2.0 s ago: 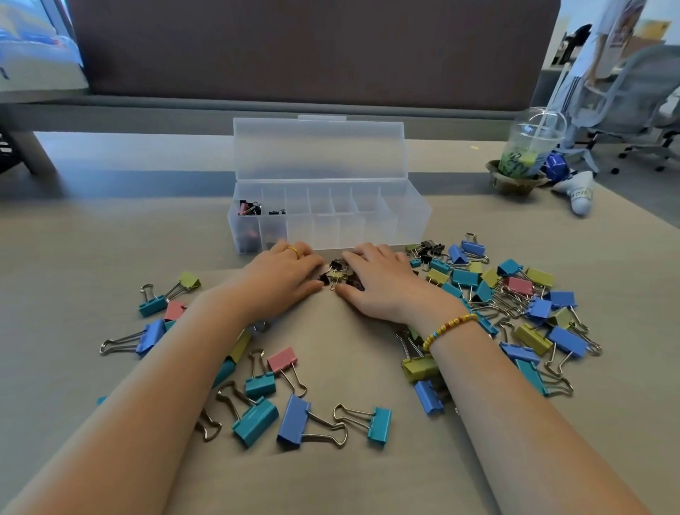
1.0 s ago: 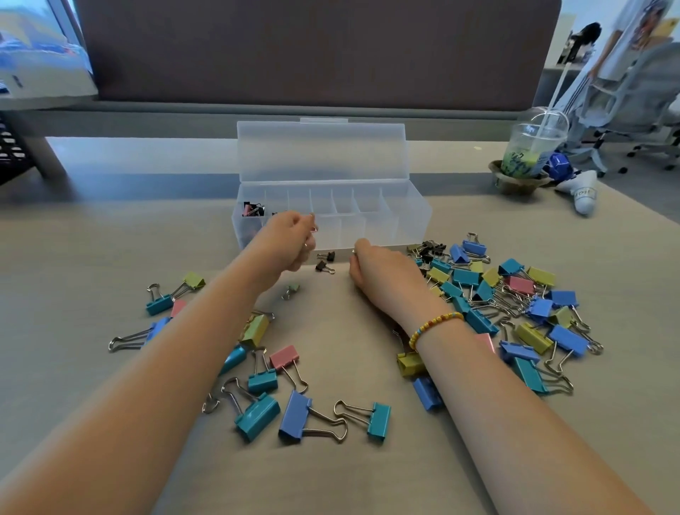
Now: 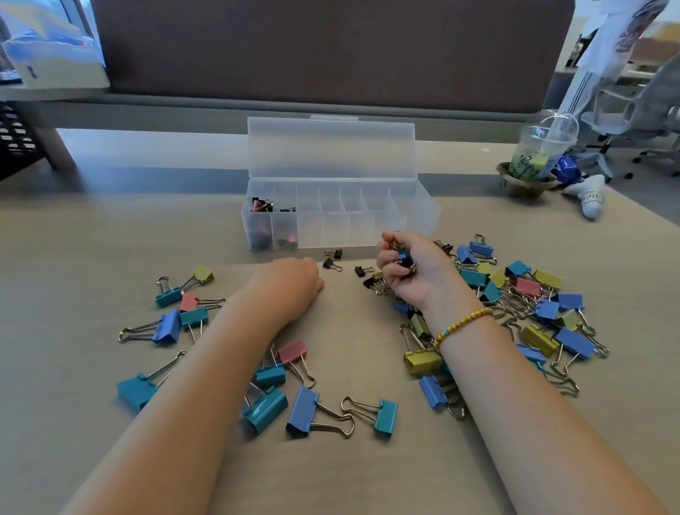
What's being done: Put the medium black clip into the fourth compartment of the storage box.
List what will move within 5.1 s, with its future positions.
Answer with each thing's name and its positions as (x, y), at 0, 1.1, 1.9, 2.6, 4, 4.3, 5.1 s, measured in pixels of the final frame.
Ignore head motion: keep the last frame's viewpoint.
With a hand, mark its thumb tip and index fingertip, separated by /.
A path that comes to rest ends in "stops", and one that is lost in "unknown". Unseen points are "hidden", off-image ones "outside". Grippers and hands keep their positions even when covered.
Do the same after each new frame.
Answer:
bunch of small binder clips: (404, 258) hidden hidden (415, 248) hidden hidden (460, 238)
bunch of small binder clips: hidden hidden (318, 234) hidden hidden hidden (353, 239)
left hand: (320, 272)/(299, 271) (333, 235)/(337, 235) (319, 230)/(322, 235) (337, 254)/(328, 250) (372, 254)/(361, 245) (377, 280)/(362, 267) (357, 222)/(365, 228)
right hand: (386, 238)/(385, 238) (379, 239)/(365, 247) (365, 263)/(368, 257) (405, 208)/(405, 232) (396, 257)/(388, 254) (399, 276)/(388, 263) (441, 211)/(452, 220)

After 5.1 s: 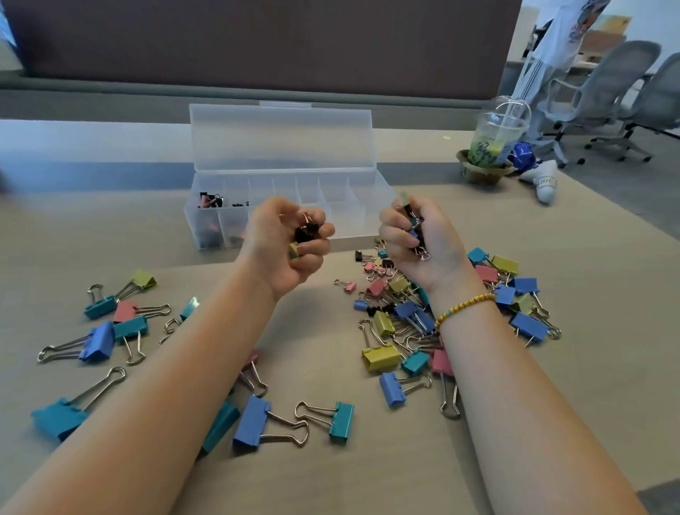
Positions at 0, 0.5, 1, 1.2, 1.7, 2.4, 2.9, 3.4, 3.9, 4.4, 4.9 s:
bunch of small binder clips: (415, 228) hidden hidden hidden (422, 234) (408, 230) (396, 226) (422, 242) hidden hidden hidden
bunch of small binder clips: (304, 234) hidden hidden hidden (323, 237) (324, 227) (325, 220) (330, 228) (335, 236) (339, 244) hidden
left hand: (308, 215)/(316, 222) (355, 279)/(358, 261) (344, 277)/(331, 276) (344, 266)/(335, 269) (336, 200)/(337, 219) (327, 259)/(319, 256) (336, 206)/(342, 206) (360, 237)/(368, 243) (370, 270)/(365, 256) (359, 225)/(362, 228) (345, 218)/(349, 241)
right hand: (396, 200)/(406, 209) (384, 222)/(373, 224) (376, 264)/(369, 259) (370, 257)/(369, 254) (405, 215)/(406, 215) (359, 250)/(360, 243) (384, 206)/(391, 225) (403, 219)/(390, 224) (413, 241)/(417, 258) (396, 259)/(385, 247) (388, 258)/(376, 245)

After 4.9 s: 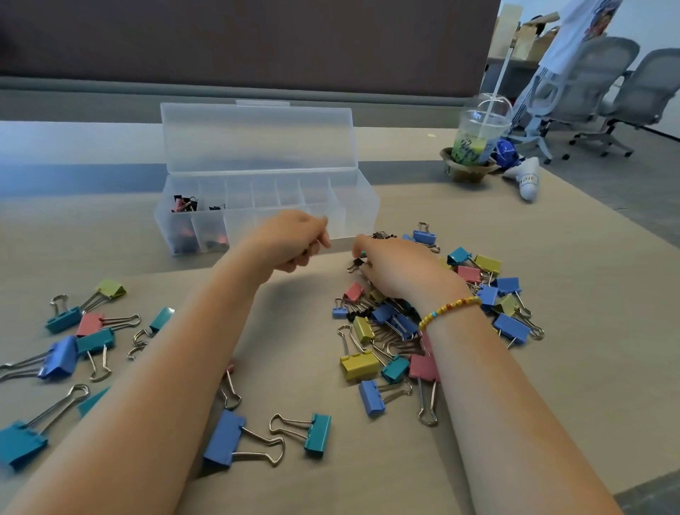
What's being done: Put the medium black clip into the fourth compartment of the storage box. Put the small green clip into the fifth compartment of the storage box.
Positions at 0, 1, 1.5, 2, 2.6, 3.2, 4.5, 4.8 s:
bunch of small binder clips: hidden hidden (318, 215) (220, 173) (197, 173) hidden hidden hidden
bunch of small binder clips: hidden hidden (204, 201) (137, 161) (157, 158) (204, 191) (198, 204) (198, 204)
left hand: (323, 220)/(328, 244) (329, 252)/(323, 253) (222, 170)/(223, 184) (136, 141)/(138, 140) (148, 140)/(161, 135) (199, 161)/(214, 166) (181, 186)/(182, 182) (257, 176)/(256, 189)
right hand: (369, 260)/(357, 247) (360, 244)/(362, 243) (304, 196)/(303, 198) (225, 153)/(210, 154) (202, 162)/(198, 162) (251, 162)/(231, 151) (237, 186)/(207, 201) (313, 171)/(277, 180)

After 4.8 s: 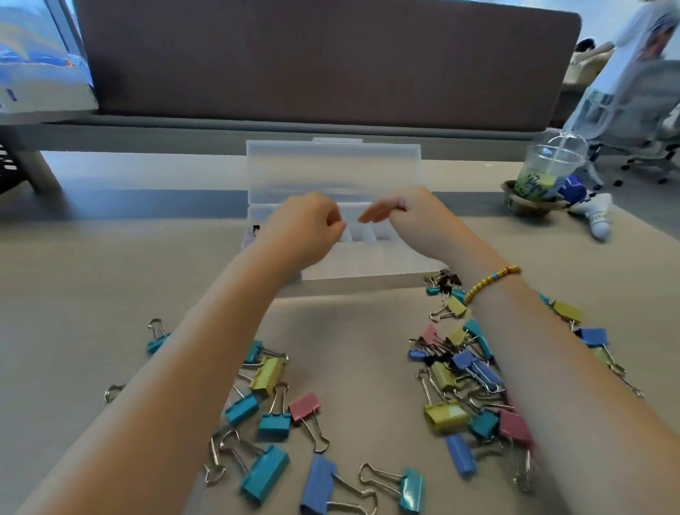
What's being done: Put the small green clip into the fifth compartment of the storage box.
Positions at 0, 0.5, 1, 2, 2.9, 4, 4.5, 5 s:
handful of small mixed-color binder clips: hidden hidden hidden hidden (415, 270) (436, 288) (435, 292) (419, 273)
left hand: (342, 215)/(338, 226) (421, 351)/(411, 330) (417, 345)/(402, 328) (400, 343)/(385, 327) (426, 242)/(435, 260) (432, 289)/(421, 276) (435, 293)/(426, 281) (426, 292)/(411, 285)
right hand: (396, 212)/(359, 219) (446, 346)/(444, 334) (441, 342)/(441, 340) (421, 343)/(417, 332) (481, 281)/(461, 282) (433, 289)/(445, 273) (445, 283)/(457, 273) (443, 275)/(445, 276)

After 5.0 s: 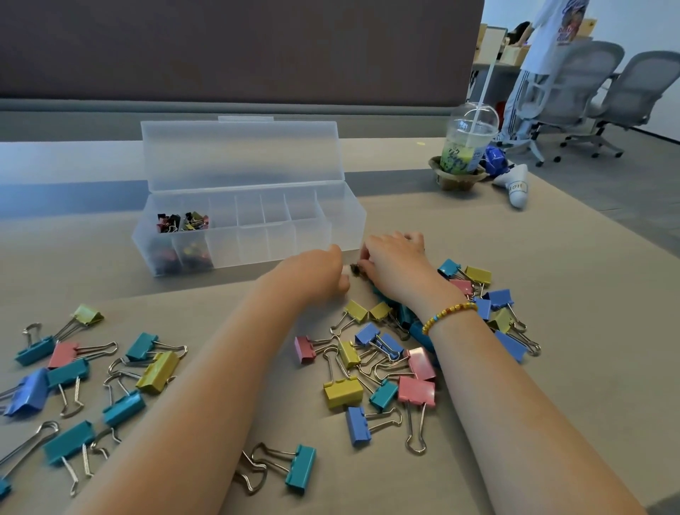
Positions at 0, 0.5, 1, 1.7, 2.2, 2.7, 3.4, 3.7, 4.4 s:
handful of small mixed-color binder clips: (329, 250) (302, 227) (305, 223) (309, 216) hidden hidden (304, 226) hidden hidden
handful of small black binder clips: hidden hidden hidden (398, 243) hidden hidden (394, 231) (388, 236) (374, 246)
left hand: (341, 268)/(329, 263) (309, 213)/(319, 213) (312, 248)/(317, 235) (322, 206)/(318, 208) (334, 255)/(332, 249) (328, 270)/(314, 262) (318, 203)/(319, 214) (341, 209)/(335, 237) (337, 259)/(325, 256)
right hand: (358, 251)/(362, 252) (394, 251)/(395, 276) (371, 255)/(384, 261) (398, 213)/(392, 223) (353, 264)/(366, 269) (358, 277)/(373, 283) (387, 219)/(386, 222) (378, 211)/(374, 221) (365, 251)/(371, 259)

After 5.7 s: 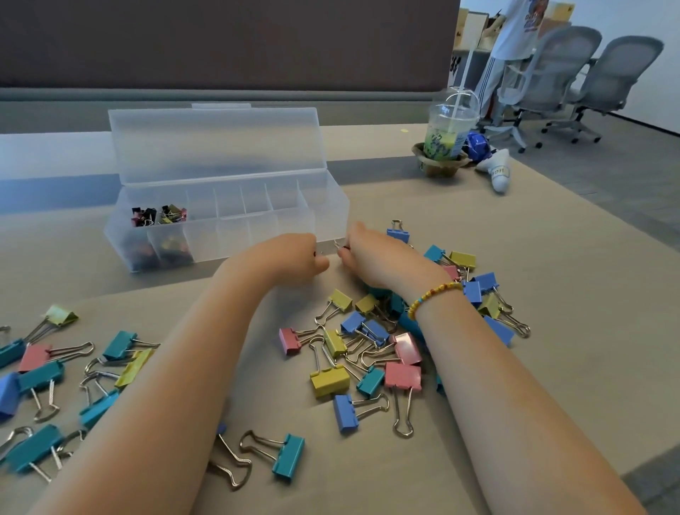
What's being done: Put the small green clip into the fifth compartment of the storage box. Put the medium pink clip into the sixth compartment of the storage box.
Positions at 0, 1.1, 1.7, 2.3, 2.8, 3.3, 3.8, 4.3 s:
handful of small mixed-color binder clips: hidden (136, 213) (70, 165) (157, 207) (142, 215) stops
handful of small black binder clips: (343, 246) (273, 199) (167, 185) (172, 217) (172, 217) (172, 217) (172, 217) hidden
left hand: (324, 250)/(310, 258) (151, 181)/(142, 189) (80, 151)/(72, 148) (148, 161)/(171, 169) (132, 158)/(153, 166) (133, 200)/(159, 199) (144, 198)/(157, 209) (41, 228)/(66, 215)
right hand: (343, 245)/(349, 247) (256, 185)/(245, 185) (155, 174)/(141, 174) (195, 144)/(184, 144) (204, 179)/(173, 182) (193, 192)/(169, 204) (187, 199)/(172, 211) (126, 243)/(104, 246)

